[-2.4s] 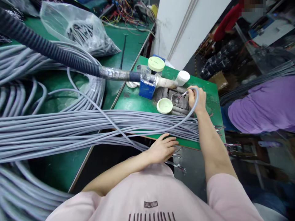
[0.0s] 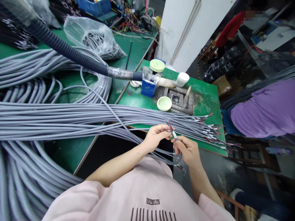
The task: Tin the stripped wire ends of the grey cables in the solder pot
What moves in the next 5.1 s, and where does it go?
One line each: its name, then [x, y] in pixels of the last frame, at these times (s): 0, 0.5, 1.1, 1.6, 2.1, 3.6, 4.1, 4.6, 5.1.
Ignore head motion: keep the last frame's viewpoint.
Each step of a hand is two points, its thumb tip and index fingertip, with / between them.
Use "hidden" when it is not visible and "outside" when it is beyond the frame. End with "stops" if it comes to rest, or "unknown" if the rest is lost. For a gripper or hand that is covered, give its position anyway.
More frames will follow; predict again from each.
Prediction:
grey cable with stripped wire ends: [123, 124] [123, 124] [123, 124] [122, 124] [118, 120] [120, 120] [121, 123] stops
left hand: [173, 132]/[172, 130] [168, 125]/[166, 126] [171, 126]/[167, 127] [173, 124]/[170, 126] [167, 125]/[168, 124] [169, 127]/[170, 125] [171, 141]/[173, 141] [172, 138]/[167, 139] [170, 121]/[168, 121]
right hand: [176, 141]/[171, 142] [175, 140]/[171, 143] [169, 129]/[169, 125] [173, 124]/[170, 122] [185, 99]/[191, 104] [171, 115]/[175, 102] [168, 129]/[164, 129] [173, 131]/[168, 133] [168, 131]/[164, 133]

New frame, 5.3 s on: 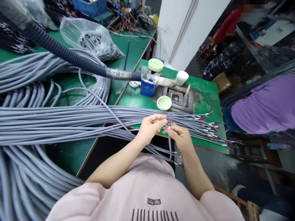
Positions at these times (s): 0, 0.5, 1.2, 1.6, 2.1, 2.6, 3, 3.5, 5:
grey cable with stripped wire ends: [122, 124] [120, 121] [122, 118] [120, 119] [117, 121] [118, 122] [119, 122] [119, 120] [120, 123]
left hand: [169, 120]/[167, 119] [172, 121]/[167, 124] [175, 125]/[170, 126] [164, 123]/[164, 123] [163, 126]/[164, 126] stops
right hand: [167, 130]/[163, 133] [173, 125]/[169, 130] [176, 124]/[174, 125] [182, 100]/[185, 105] [178, 95]/[181, 97] [178, 97]/[180, 98] [178, 95]/[181, 97] [180, 100]/[185, 104] [179, 95]/[180, 98]

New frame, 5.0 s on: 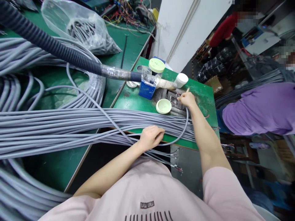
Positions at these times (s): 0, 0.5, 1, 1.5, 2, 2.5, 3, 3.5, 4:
right hand: [178, 99]/[179, 101] [177, 99]/[178, 101] [184, 98]/[188, 102] [184, 100]/[189, 105] [180, 99]/[181, 102] [178, 99]/[179, 101] [178, 100]/[179, 102] [182, 97]/[186, 103] [182, 108]/[183, 113]

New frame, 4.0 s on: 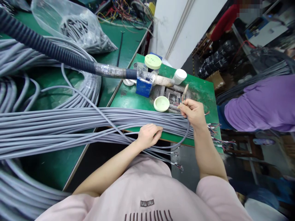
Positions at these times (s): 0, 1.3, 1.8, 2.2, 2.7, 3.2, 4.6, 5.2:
left hand: [161, 131]/[163, 131] [168, 126]/[164, 127] [163, 124]/[162, 121] [157, 125]/[158, 122] [157, 125]/[158, 122] [157, 125]/[158, 122] [168, 124]/[166, 121] [167, 124]/[163, 123]
right hand: [178, 105]/[180, 110] [165, 124]/[168, 125] [167, 109]/[173, 108] [162, 104]/[162, 104] [172, 98]/[172, 96] [178, 98]/[175, 96] [165, 121]/[170, 119] [164, 122]/[169, 121]

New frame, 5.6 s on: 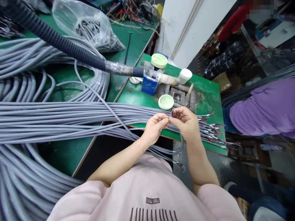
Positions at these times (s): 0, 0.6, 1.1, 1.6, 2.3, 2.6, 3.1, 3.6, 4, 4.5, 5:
left hand: [170, 119]/[166, 118] [160, 118]/[160, 110] [159, 118]/[159, 111] [158, 118]/[159, 111] [158, 118]/[160, 111] [158, 118]/[160, 112] [158, 118]/[160, 112] [158, 118]/[160, 112] [158, 118]/[160, 113] [168, 122]/[165, 115] [169, 120]/[166, 119]
right hand: [169, 117]/[172, 115] [172, 104]/[172, 102] [168, 102]/[164, 101] [187, 95]/[183, 93] [183, 98]/[180, 95] [183, 98]/[180, 95] [182, 98]/[180, 96] [181, 97]/[182, 93] [179, 104]/[180, 97] [168, 116]/[171, 106] [168, 119]/[169, 110]

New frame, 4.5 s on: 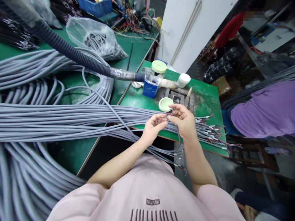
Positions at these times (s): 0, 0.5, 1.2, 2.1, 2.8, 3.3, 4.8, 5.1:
left hand: [168, 123]/[165, 116] [169, 120]/[166, 120] [165, 119]/[164, 116] [166, 117]/[164, 117] [169, 116]/[167, 117] [174, 121]/[170, 123] [163, 122]/[164, 121] [163, 121]/[164, 121]
right hand: [168, 117]/[170, 107] [168, 120]/[168, 111] [172, 117]/[174, 108] [166, 117]/[168, 119] [168, 117]/[170, 116] [169, 114]/[172, 117] [167, 104]/[166, 105] [181, 100]/[182, 101]

